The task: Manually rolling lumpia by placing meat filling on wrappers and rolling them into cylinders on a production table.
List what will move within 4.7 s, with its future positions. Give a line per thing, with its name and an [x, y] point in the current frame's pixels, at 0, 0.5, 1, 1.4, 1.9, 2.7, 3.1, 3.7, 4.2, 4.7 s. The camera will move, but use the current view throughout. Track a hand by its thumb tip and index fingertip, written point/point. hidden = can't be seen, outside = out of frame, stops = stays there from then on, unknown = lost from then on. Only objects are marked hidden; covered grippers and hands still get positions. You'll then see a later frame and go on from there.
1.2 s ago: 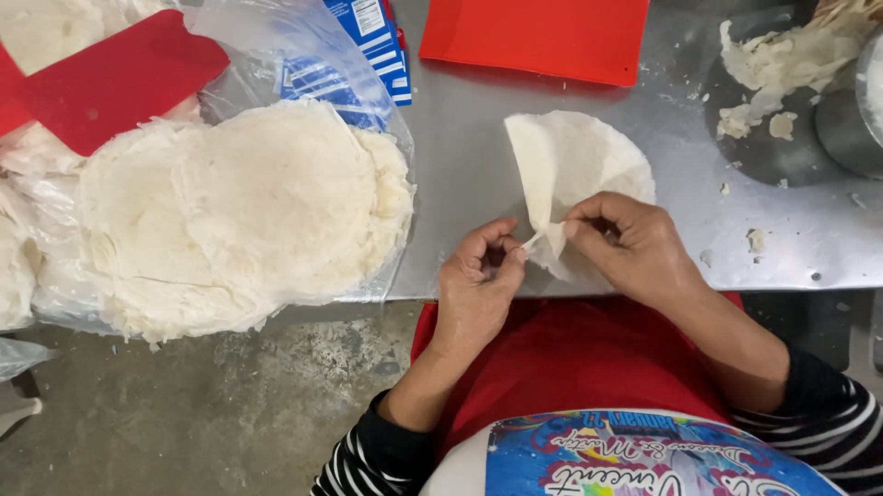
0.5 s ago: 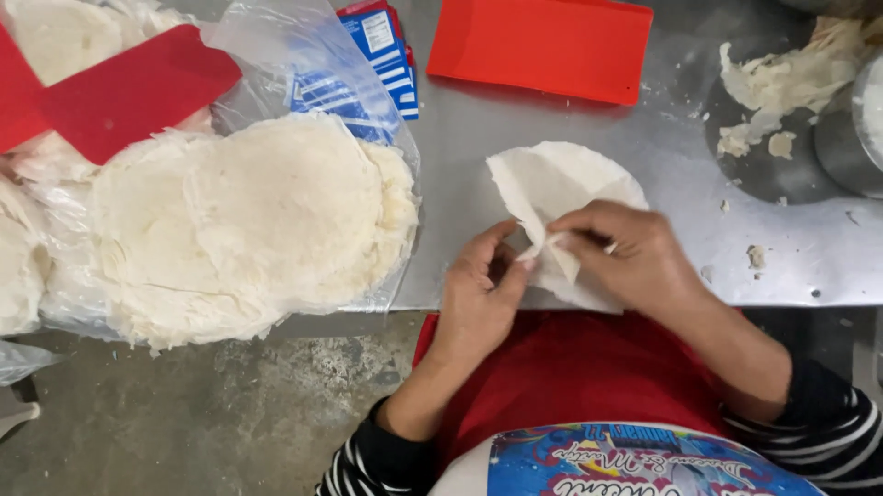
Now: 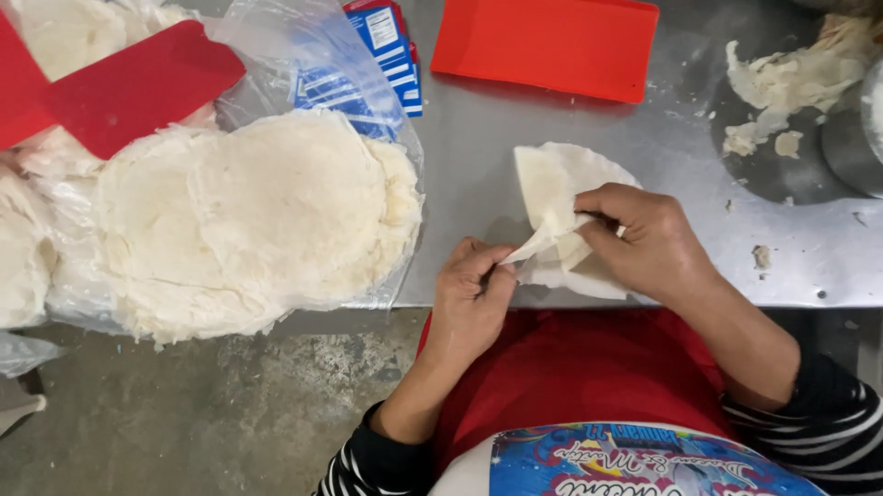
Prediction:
thin round white lumpia wrapper: [573, 218] [579, 229] [568, 225] [569, 231] [570, 236] [571, 247] [579, 252] [588, 244] [571, 247] [573, 241]
left hand: [511, 264]/[524, 251] [511, 250]/[517, 217] [561, 263]/[511, 205] [522, 241]/[523, 221] [511, 241]/[516, 211] [521, 239]/[518, 203] [527, 230]/[532, 220] [511, 221]/[521, 218] [548, 238]/[538, 181] [558, 303]/[566, 304]
right hand: [585, 225]/[566, 207] [584, 242]/[569, 214] [560, 242]/[537, 237] [583, 218]/[558, 205] [591, 236]/[558, 223] [590, 241]/[560, 222] [584, 234]/[568, 218] [621, 212]/[615, 223] [575, 240]/[549, 216] [703, 221]/[681, 197]

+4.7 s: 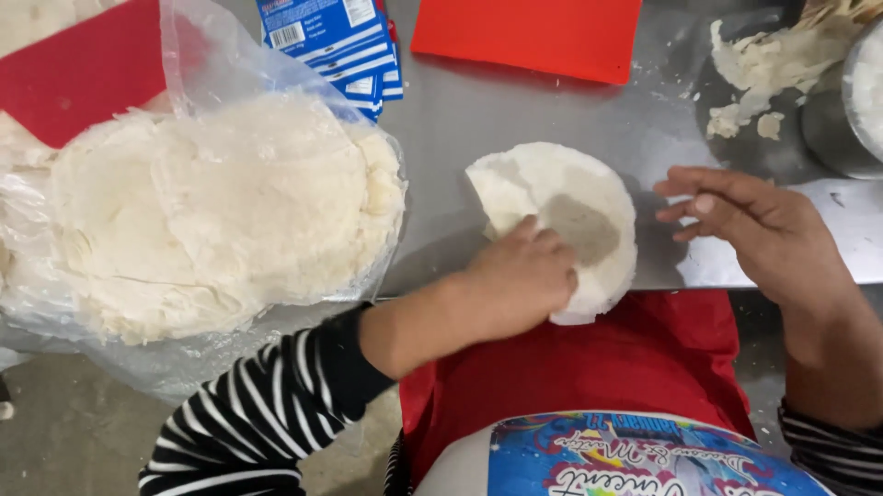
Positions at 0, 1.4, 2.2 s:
thin round white lumpia wrapper: [563, 223] [588, 203] [604, 227]
left hand: [548, 286]/[556, 287] [573, 195]/[582, 179] [603, 200]/[614, 182]
right hand: [694, 200]/[671, 176] [647, 183]/[637, 169] [647, 191]/[634, 188]

